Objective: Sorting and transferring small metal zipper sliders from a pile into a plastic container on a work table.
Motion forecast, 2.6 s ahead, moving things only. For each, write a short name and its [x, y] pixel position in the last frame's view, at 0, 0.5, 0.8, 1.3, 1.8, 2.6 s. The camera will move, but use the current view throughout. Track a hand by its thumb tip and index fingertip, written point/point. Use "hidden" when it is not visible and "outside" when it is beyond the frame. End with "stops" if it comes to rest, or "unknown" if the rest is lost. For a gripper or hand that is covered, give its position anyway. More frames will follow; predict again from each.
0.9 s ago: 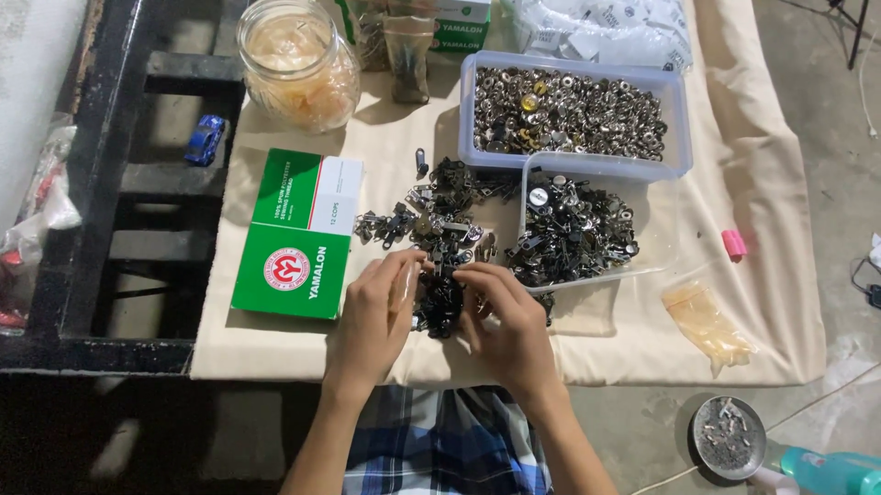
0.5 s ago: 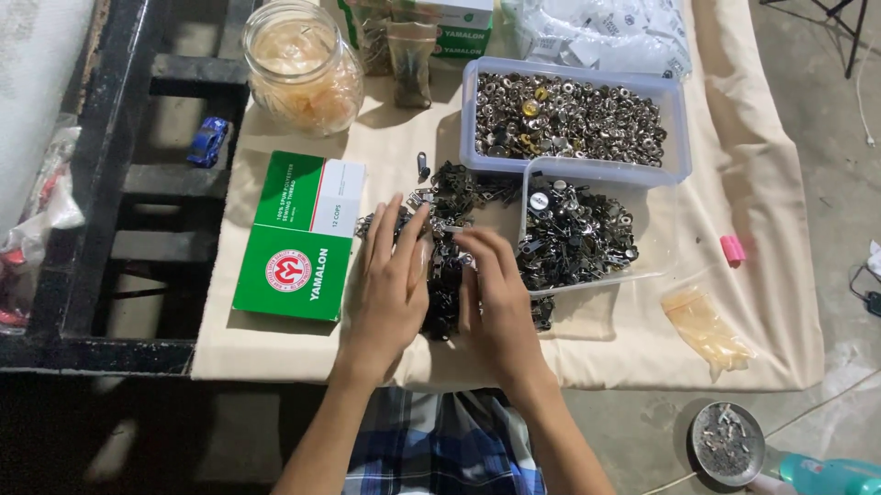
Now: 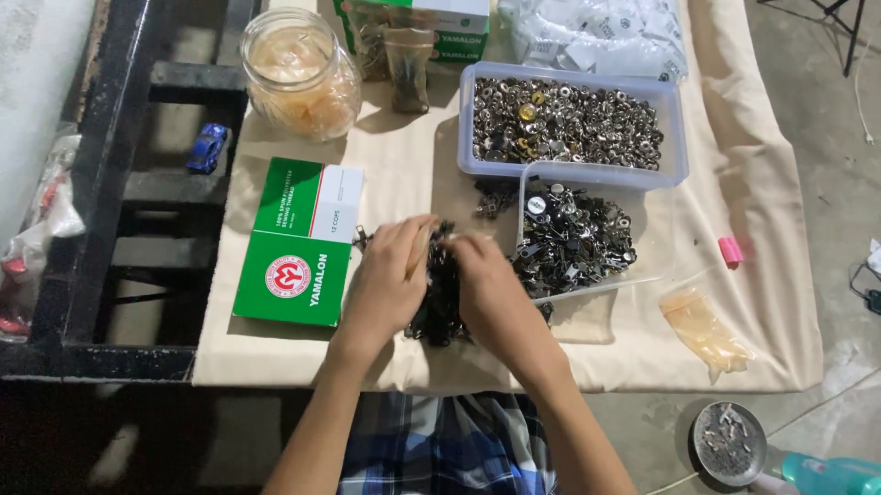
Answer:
small clear plastic bag: [418, 249] [374, 283] [370, 287] [400, 282] [418, 286] [427, 300]
left hand: [426, 238]/[439, 220] [397, 250]/[424, 247] [394, 259]/[424, 273] [430, 280]/[423, 249] [440, 306]/[436, 248] [457, 310]/[451, 272]
right hand: [470, 268]/[439, 244] [451, 299]/[448, 257] [463, 278]/[457, 262] [471, 278]/[464, 257] [462, 285]/[464, 264] [455, 298]/[461, 278]

